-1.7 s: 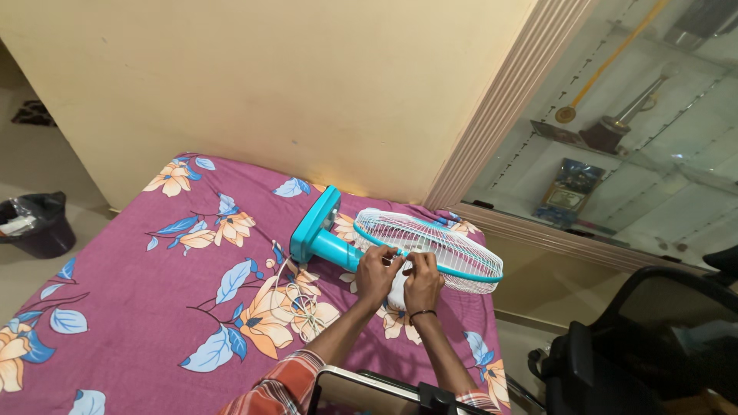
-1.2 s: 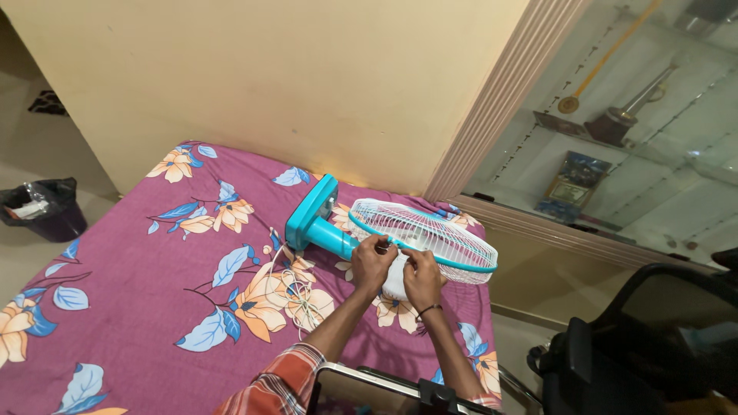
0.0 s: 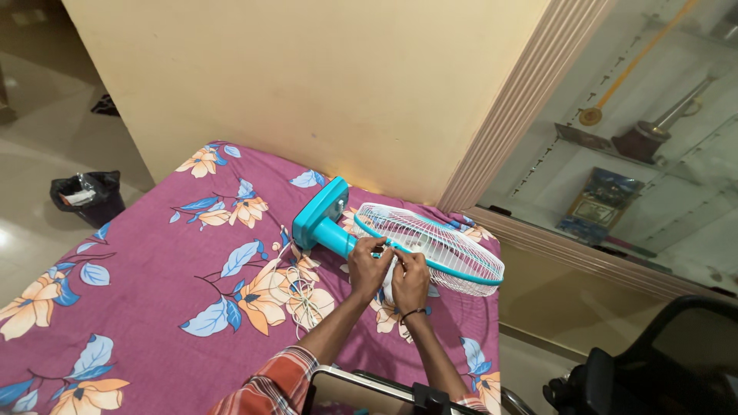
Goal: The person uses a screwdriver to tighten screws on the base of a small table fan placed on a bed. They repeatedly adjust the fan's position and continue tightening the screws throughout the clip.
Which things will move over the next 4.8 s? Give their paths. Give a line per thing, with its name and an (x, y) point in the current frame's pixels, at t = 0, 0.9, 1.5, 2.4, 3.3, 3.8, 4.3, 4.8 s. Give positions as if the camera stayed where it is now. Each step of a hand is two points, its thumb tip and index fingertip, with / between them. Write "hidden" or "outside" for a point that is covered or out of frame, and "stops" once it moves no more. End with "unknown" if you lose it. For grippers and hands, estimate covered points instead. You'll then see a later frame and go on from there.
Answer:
turquoise and white table fan: (398, 243) (393, 238) (390, 242) (401, 244) (397, 240) (379, 252) (357, 265) (343, 266)
left hand: (391, 248)/(385, 237) (372, 246)/(372, 227) (351, 237)/(350, 224) (322, 243)/(307, 221) (314, 241)/(304, 228) (292, 265)/(277, 252) (266, 278)/(255, 263) (252, 281)/(240, 259)
right hand: (398, 261)/(395, 249) (381, 243)/(400, 247) (385, 246)/(401, 252) (388, 246)/(401, 250) (392, 248)/(404, 251) (373, 256)/(385, 260) (348, 268)/(361, 272) (326, 270)/(340, 273)

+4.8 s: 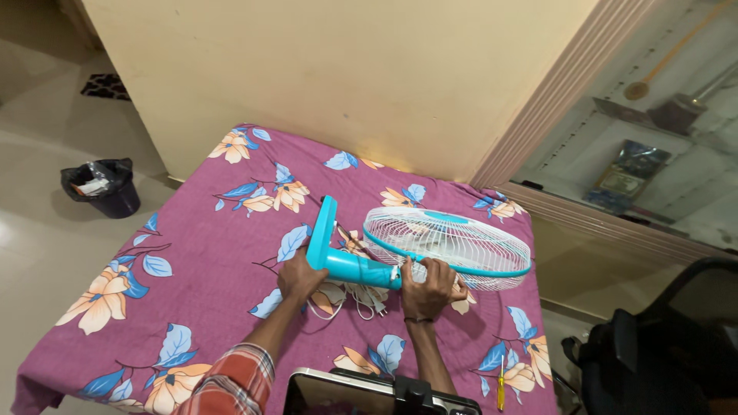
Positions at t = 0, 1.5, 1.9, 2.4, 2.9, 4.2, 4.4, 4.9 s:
turquoise and white table fan: (417, 254) (412, 250) (411, 249) (415, 253) (429, 248) (436, 256) (432, 252) (423, 257)
yellow-handled screwdriver: (500, 386) (500, 386) (500, 386) (500, 386) hidden (510, 372) (525, 350) (543, 326)
left hand: (326, 271)/(309, 250) (403, 263)/(402, 256) (405, 261)/(403, 253) (406, 261)/(405, 254) (413, 254)/(412, 250) (409, 253)/(406, 251) (405, 250)/(403, 248) (401, 253)/(400, 251)
right hand: (407, 259)/(422, 262) (410, 264)/(419, 263) (420, 267)/(419, 263) (443, 284)/(442, 274) (502, 340)/(504, 330) (507, 376)/(512, 371) (524, 356)/(522, 350) (537, 332)/(537, 326)

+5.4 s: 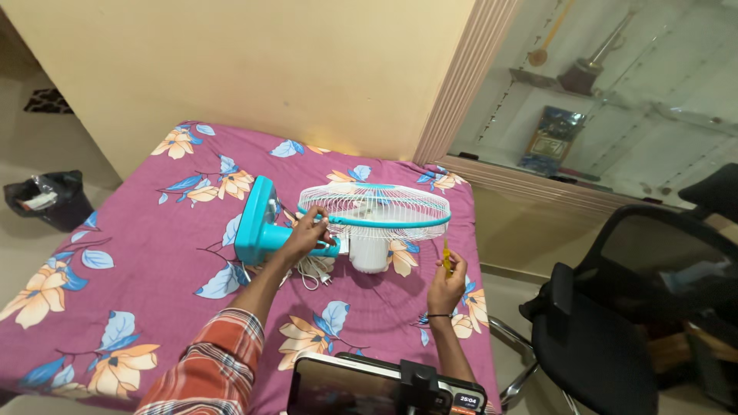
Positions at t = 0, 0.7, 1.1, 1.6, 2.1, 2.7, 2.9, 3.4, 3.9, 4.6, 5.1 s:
yellow-handled screwdriver: (446, 255) (370, 234) (344, 229) (358, 232) (357, 233) (356, 225) (356, 223) (354, 226) stops
right hand: (444, 263)/(450, 252) (375, 246)/(380, 236) (357, 241)/(357, 232) (366, 241)/(365, 230) (363, 240)/(362, 229) (361, 229)/(359, 219) (361, 229)/(359, 220) (360, 226)/(362, 227) (361, 225)/(356, 238) (362, 241)/(355, 225) (368, 240)/(354, 227)

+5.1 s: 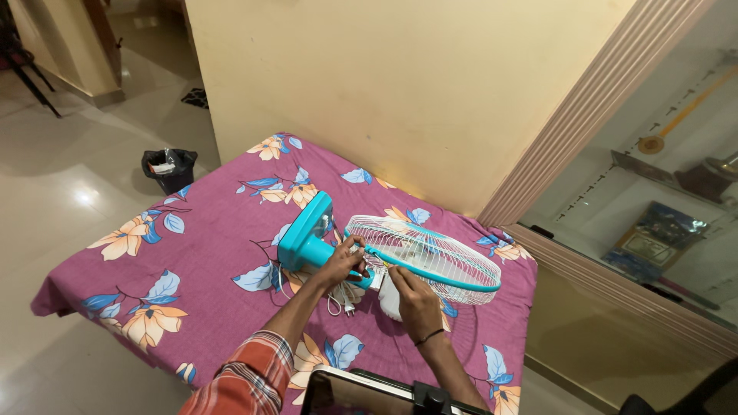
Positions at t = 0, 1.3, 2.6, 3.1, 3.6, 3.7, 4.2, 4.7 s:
turquoise and white table fan: (390, 257) (391, 258) (389, 260) (392, 266) (392, 276) (386, 275) (381, 273) (389, 269)
yellow-handled screwdriver: (386, 265) (400, 272) (498, 303) (519, 316) (508, 362) (499, 366) (489, 367) (438, 261)
left hand: (365, 250)/(365, 249) (368, 251)/(369, 251) (362, 253)/(361, 251) (352, 245)/(353, 244) (354, 241)/(356, 240) stops
right hand: (403, 285)/(392, 268) (405, 278)/(405, 266) (496, 268)/(478, 266) (495, 286)/(487, 284) (492, 318)/(484, 311) (485, 324)/(480, 322) (479, 329)/(472, 331) (430, 269)/(427, 271)

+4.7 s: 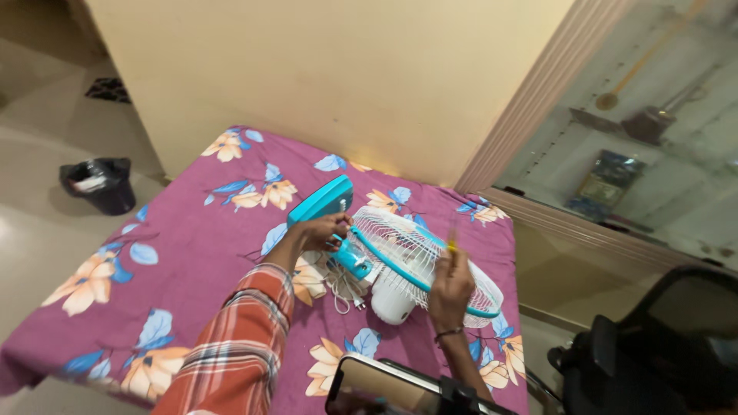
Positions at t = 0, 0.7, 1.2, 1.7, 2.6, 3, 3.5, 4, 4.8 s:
yellow-handled screwdriver: (452, 246) (373, 261) (367, 255) stops
right hand: (448, 256)/(442, 257) (376, 271)/(379, 261) (369, 265)/(373, 254) (369, 262)/(373, 251) (370, 260)/(374, 250) (369, 261)/(373, 251) (367, 260)/(373, 253) (364, 267)/(371, 253) (364, 256)/(371, 259)

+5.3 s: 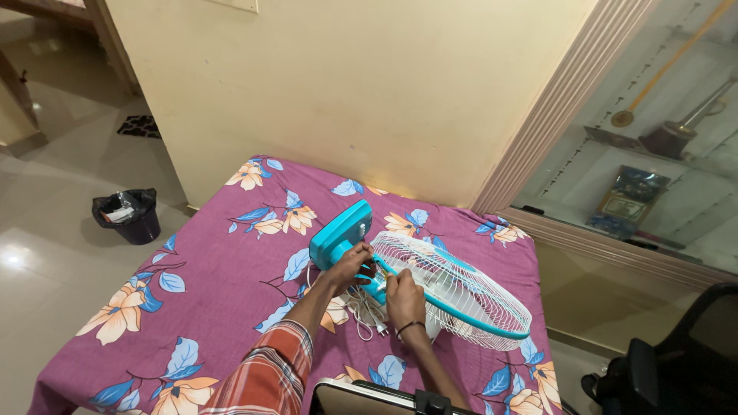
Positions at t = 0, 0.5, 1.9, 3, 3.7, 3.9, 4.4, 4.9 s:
right hand: (390, 272)/(397, 283) (389, 281)/(397, 279) (390, 274)/(395, 275) (387, 280)/(393, 274) (386, 266)/(398, 267) (379, 278)/(396, 268) (385, 271)/(393, 276) (377, 278)/(398, 270)

